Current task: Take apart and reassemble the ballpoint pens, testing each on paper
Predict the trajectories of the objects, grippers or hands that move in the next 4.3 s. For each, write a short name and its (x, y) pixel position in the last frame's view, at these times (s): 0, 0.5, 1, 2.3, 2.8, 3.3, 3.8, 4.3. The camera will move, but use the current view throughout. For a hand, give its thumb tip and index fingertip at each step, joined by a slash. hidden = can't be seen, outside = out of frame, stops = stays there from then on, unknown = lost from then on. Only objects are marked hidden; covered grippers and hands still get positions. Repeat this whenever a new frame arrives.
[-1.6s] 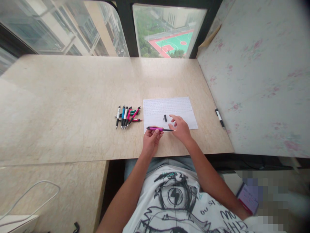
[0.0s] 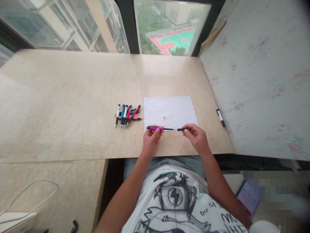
black rubber grip of purple pen: (180, 129) (169, 130) stops
silver tip cone of purple pen: (164, 118) (164, 118) (164, 118) (178, 129) (176, 128) hidden hidden hidden
right hand: (184, 131)/(182, 129) (172, 132)/(170, 130) (172, 122)/(168, 116) (179, 130)/(178, 129) (176, 130)/(174, 129) (177, 126)/(176, 127) (175, 127)/(175, 133) (176, 127)/(178, 137)

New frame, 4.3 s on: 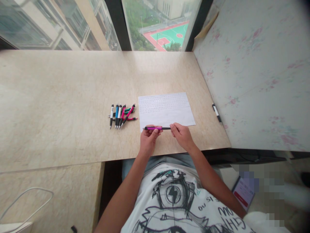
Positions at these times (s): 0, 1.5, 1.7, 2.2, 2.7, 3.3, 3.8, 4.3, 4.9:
purple ballpoint pen: (156, 128) (182, 116) (183, 116) (187, 118) (175, 110) stops
black rubber grip of purple pen: (166, 128) (175, 122) (176, 122) (178, 122) hidden hidden hidden hidden hidden
left hand: (158, 130)/(155, 128) (156, 131)/(159, 127) stops
right hand: (171, 125)/(174, 135) (177, 120)/(192, 106) (179, 119)/(192, 106) (180, 113)/(175, 118) (165, 105)/(165, 112) (165, 106)/(166, 113) stops

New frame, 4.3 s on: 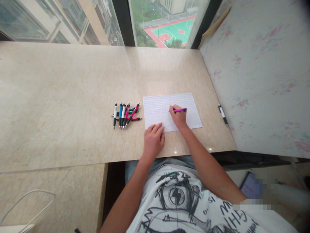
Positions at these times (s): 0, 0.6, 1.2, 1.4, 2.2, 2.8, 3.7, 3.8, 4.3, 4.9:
purple ballpoint pen: (179, 111) (179, 110) (190, 108) (187, 113) (193, 123) (193, 121) (218, 115) (218, 115) (216, 116) (224, 112)
right hand: (171, 106)/(173, 114) (172, 106)/(174, 113) (179, 102)/(175, 106) (177, 110)/(181, 102) (190, 118)/(193, 113) (186, 121)/(190, 109) (218, 118)/(215, 118) (219, 119)/(216, 119) (216, 120)/(214, 121) (222, 117)/(223, 117)

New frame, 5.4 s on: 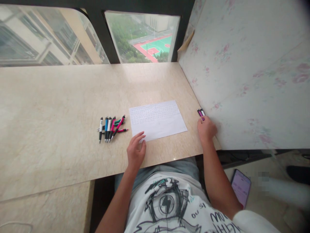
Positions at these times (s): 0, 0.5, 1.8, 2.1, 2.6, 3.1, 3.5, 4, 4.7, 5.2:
pink ballpoint pen: (119, 126) (119, 126) (145, 141) (146, 141) (145, 141) (143, 140) (144, 141) (144, 141) (142, 140) (140, 140)
silver tip cone of pink pen: hidden hidden hidden hidden hidden hidden hidden (160, 138) (160, 127) (150, 121)
left hand: (145, 142)/(147, 137) (119, 132)/(117, 128) (153, 140)/(151, 139) (153, 140)/(151, 139) (154, 140)/(151, 139) (152, 140)/(150, 139) (153, 140)/(150, 138) (153, 140)/(150, 139) (149, 139)/(147, 138) (149, 139)/(148, 138)
right hand: (201, 121)/(203, 119) (181, 126)/(179, 125) (159, 135)/(161, 144) (160, 136)/(160, 143) (160, 135)/(161, 143) (158, 137)/(161, 143) (160, 136)/(160, 140) (160, 138)/(159, 138) (160, 129)/(160, 129) (151, 123)/(148, 123)

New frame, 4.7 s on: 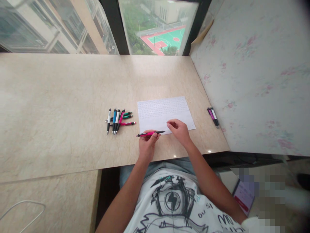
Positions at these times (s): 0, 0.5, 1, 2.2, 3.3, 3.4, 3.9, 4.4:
silver tip cone of pink pen: (168, 122) (157, 116) stops
black rubber grip of pink pen: (160, 132) (160, 132) (161, 132) (158, 116) stops
black inner pen tube: hidden hidden hidden (160, 131) (163, 133) (163, 133) (168, 135) (164, 132)
right hand: (168, 124)/(167, 125) (158, 118)/(155, 118) (163, 125)/(161, 130) (162, 117)/(161, 118) (166, 134)/(167, 138) (166, 135)/(167, 138) (164, 136)/(164, 140) (164, 135)/(164, 133)

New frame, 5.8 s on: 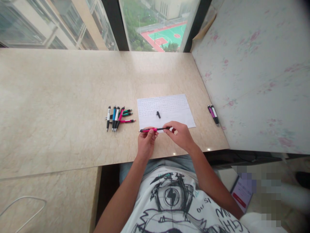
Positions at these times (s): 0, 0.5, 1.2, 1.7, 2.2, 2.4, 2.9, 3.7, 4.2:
black inner pen tube: (166, 128) (175, 128) (163, 114) (160, 115) stops
thin ink refill: hidden (160, 128) (161, 130) (161, 130) (163, 129) (162, 128) (162, 129) (176, 130) (166, 116)
right hand: (165, 130)/(163, 131) (178, 129)/(177, 128) (163, 116)/(162, 114) (166, 130)/(164, 131) (170, 130)/(168, 131) (176, 124)/(174, 125) (164, 114)/(163, 114) (179, 131)/(178, 132) (169, 118)/(168, 118)

